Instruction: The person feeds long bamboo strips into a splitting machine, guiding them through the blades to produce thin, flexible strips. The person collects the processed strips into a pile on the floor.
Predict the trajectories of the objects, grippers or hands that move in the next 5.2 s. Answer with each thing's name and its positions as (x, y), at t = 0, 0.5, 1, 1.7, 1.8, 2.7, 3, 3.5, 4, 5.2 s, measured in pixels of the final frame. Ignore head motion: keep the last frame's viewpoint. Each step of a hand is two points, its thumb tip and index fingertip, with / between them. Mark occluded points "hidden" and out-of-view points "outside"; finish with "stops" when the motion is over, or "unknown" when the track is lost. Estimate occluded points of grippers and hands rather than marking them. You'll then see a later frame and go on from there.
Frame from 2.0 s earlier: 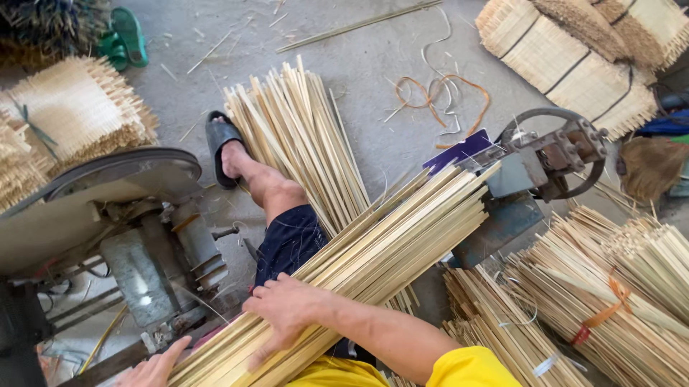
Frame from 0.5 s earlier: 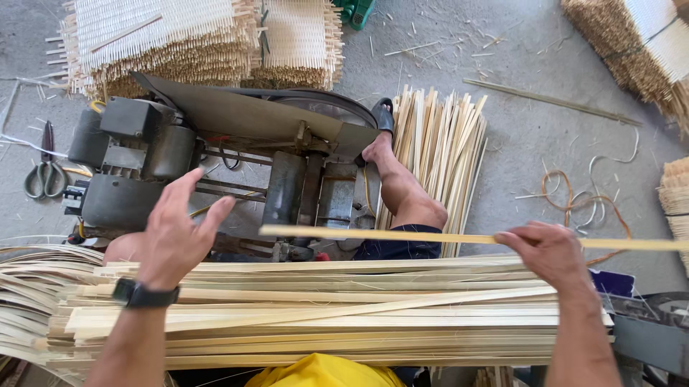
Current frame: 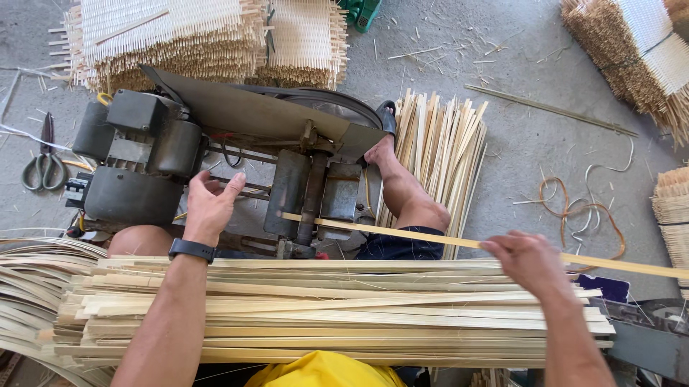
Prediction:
long bamboo strip: (506, 248) (427, 232) (245, 201) (112, 145) (107, 138) (110, 139) (116, 123) (112, 113) (104, 117) hidden
long bamboo strip: hidden hidden hidden (564, 256) (560, 255) (430, 238) (328, 224) (130, 159) (93, 144) hidden
long bamboo strip: hidden hidden hidden hidden hidden (392, 257) (441, 257) (546, 262) (568, 258) (290, 217)
left hand: (244, 177)/(203, 172) (202, 173)/(174, 162) (219, 184)/(216, 170) (184, 171)/(186, 162) (174, 165)/(177, 158) (176, 173)/(148, 160) (178, 167)/(159, 159) (160, 161)/(154, 156) (128, 159)/(142, 150) (168, 172)/(126, 165)
right hand: (485, 248)/(488, 247) (369, 264)/(370, 256) (383, 261)/(381, 252) (534, 260)/(548, 250) (529, 260)/(542, 250) (384, 258)/(387, 254) (435, 258)/(432, 255) (549, 265)/(561, 265) (556, 260)/(580, 259) (386, 269)/(384, 262)

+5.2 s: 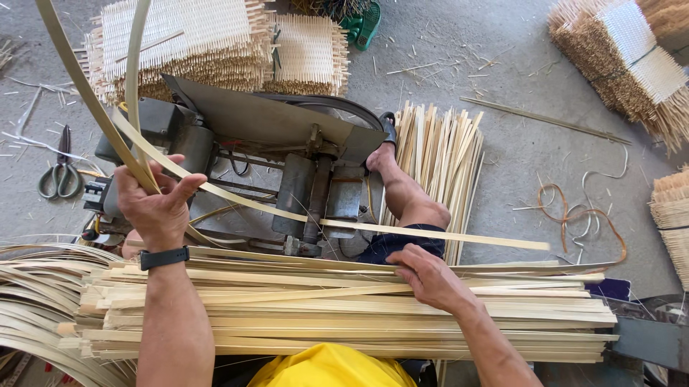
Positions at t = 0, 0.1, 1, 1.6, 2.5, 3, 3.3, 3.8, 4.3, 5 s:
bunch of thin curved bamboo strips: (145, 177) (147, 180) (152, 167) (135, 179) (140, 178) (139, 174) (135, 171) (116, 179) (140, 185) (156, 171)
long bamboo strip: (307, 219) (274, 211) (138, 139) hidden hidden hidden hidden hidden hidden hidden
long bamboo strip: hidden hidden (574, 260) (476, 250) (198, 184) (124, 152) (116, 149) hidden hidden hidden
long bamboo strip: hidden hidden hidden hidden (500, 261) (577, 268) (562, 262) (476, 242) (351, 227) (169, 160)
long bamboo strip: hidden hidden hidden hidden hidden hidden hidden hidden (404, 291) (437, 289)
left hand: (197, 175)/(159, 168) (193, 169)/(160, 170) (177, 160)/(167, 168) (166, 169)/(149, 173) (173, 162)/(147, 164) (162, 157)/(145, 165) (151, 159)/(142, 164) (136, 178)/(121, 171) (189, 190)/(143, 165) (197, 163)/(166, 154)
right hand: (398, 271)/(396, 264) (399, 277)/(401, 269) (567, 269)/(586, 263) (431, 265)/(434, 253) (502, 268)/(504, 264) (578, 275)/(594, 272) (549, 268)/(564, 262) (430, 271)/(433, 256) (399, 290)/(399, 284) (417, 293)/(414, 289)

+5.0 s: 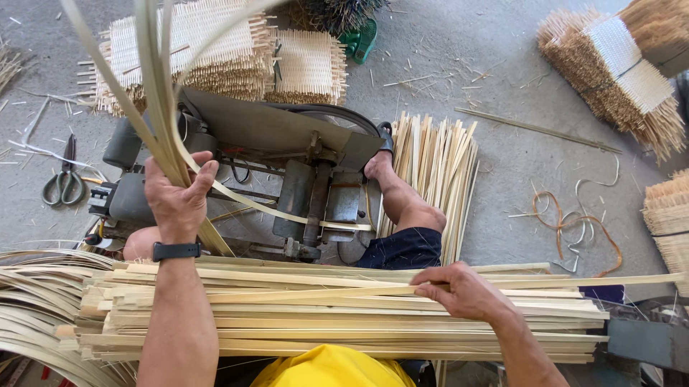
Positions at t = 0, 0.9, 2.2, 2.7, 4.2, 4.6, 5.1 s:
bunch of thin curved bamboo strips: (175, 172) (151, 167) (173, 169) (151, 163) (162, 156) (173, 162) (188, 160)
long bamboo strip: (441, 288) (519, 255) (200, 174) (141, 135) hidden hidden hidden
long bamboo strip: hidden hidden (411, 282) (449, 260) (437, 233) (300, 213) (207, 139)
long bamboo strip: hidden hidden hidden hidden (407, 261) (453, 249) (536, 253)
left hand: (214, 165)/(185, 156) (185, 150)/(169, 160) (210, 158)/(189, 149) (188, 152)/(170, 151) (203, 174)/(174, 127) (218, 181)/(186, 140) (231, 164)/(207, 149)
right hand: (422, 292)/(420, 288) (487, 255)/(493, 251) (410, 281)/(411, 275) (450, 269)/(445, 262) (402, 259)/(403, 256) (451, 258)/(444, 250) (508, 263)/(510, 247)

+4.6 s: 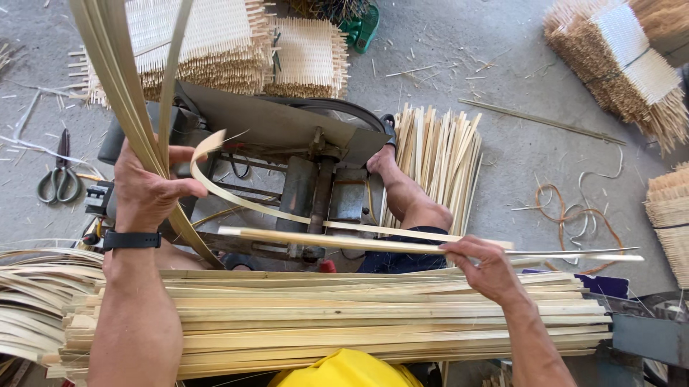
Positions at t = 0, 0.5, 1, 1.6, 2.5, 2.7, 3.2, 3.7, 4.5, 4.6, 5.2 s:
bunch of thin curved bamboo strips: (155, 167) (172, 162) (163, 157) (137, 159) (147, 162) (149, 163) (136, 157) (98, 161) (164, 169) (173, 175) (182, 171)
long bamboo strip: (291, 216) (192, 141) (156, 119) hidden hidden hidden hidden hidden hidden hidden hidden
long bamboo strip: (447, 248) (528, 251) (557, 257) (475, 241) (197, 183) (157, 162) (100, 121) hidden hidden hidden hidden
long bamboo strip: (444, 252) (442, 246) (443, 248) (437, 243) (455, 240) (515, 243) (527, 256) (460, 240) (236, 199) (224, 188) (233, 138)
left hand: (203, 186)/(168, 142) (218, 166)/(192, 151) (203, 151)/(182, 142) (190, 164)/(152, 153) (194, 157)/(168, 148) (185, 152)/(166, 148) (169, 143)/(156, 142) (147, 151)/(124, 159) (219, 188)/(182, 144) (224, 184)/(192, 147) (225, 174)/(199, 146)
right hand: (445, 257)/(438, 250) (501, 261)/(502, 245) (502, 256)/(507, 246) (406, 256)/(413, 244) (448, 251)/(448, 237) (484, 244)/(484, 233) (459, 248)/(465, 246) (408, 272)/(408, 259) (399, 279)/(404, 277) (397, 277)/(402, 273) (418, 269)/(421, 270)

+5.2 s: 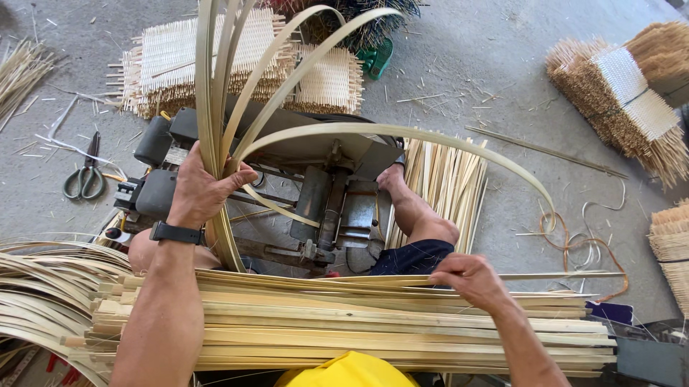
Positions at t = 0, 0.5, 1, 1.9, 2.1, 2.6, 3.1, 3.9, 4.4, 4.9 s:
bunch of thin curved bamboo strips: (215, 170) (185, 159) (179, 156) (184, 164) (182, 167) (187, 165) (168, 157) (177, 164) (189, 167) (184, 164)
long bamboo strip: (264, 142) (226, 124) hidden hidden hidden hidden hidden hidden hidden hidden
long bamboo strip: (436, 278) (527, 265) (583, 268) (399, 233) (316, 219) (176, 147) (141, 133) hidden hidden hidden
long bamboo strip: hidden hidden hidden (434, 265) (470, 258) (564, 274) (549, 270) (375, 230) (213, 147) (205, 118)
long bamboo strip: hidden hidden hidden hidden hidden hidden hidden (441, 265) (570, 264) (554, 260)
left hand: (254, 175)/(232, 148) (223, 153)/(200, 138) (217, 149)/(189, 137) (229, 177)/(195, 131) (228, 172)/(197, 142) (222, 154)/(203, 143) (196, 146)/(183, 138) (221, 170)/(200, 144) (227, 162)/(210, 145) (222, 158)/(203, 143)
right hand: (433, 278)/(435, 279) (543, 272)/(553, 272) (609, 270)/(628, 270) (432, 266)/(430, 262) (475, 261)/(476, 258) (564, 278)/(581, 279) (511, 266)/(522, 266) (440, 268)/(437, 264) (566, 271)/(578, 264) (525, 262)/(535, 257)

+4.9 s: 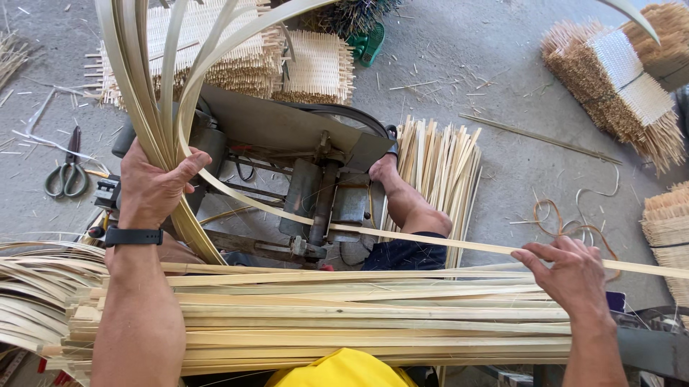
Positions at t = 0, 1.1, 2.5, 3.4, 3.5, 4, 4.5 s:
bunch of thin curved bamboo strips: (164, 161) (159, 165) (121, 159) (157, 161) (159, 162) (151, 162) (136, 155)
long bamboo strip: (544, 256) (332, 226) hidden hidden hidden hidden hidden
long bamboo strip: hidden (447, 268) (504, 257) (251, 198) (223, 186) (157, 130) (143, 112)
long bamboo strip: hidden hidden hidden (402, 280) (407, 279) (557, 272) (516, 256)
left hand: (204, 155)/(184, 139) (208, 163)/(178, 128) (170, 147)/(144, 135) (201, 155)/(173, 131) (200, 152)/(172, 131) (193, 151)/(168, 133) (172, 147)/(154, 127)
right hand: (515, 259)/(525, 253) (443, 269)/(443, 267) (481, 261)/(490, 250) (392, 288)/(400, 279) (398, 286)/(409, 279) (551, 282)/(571, 274) (487, 266)/(497, 248)

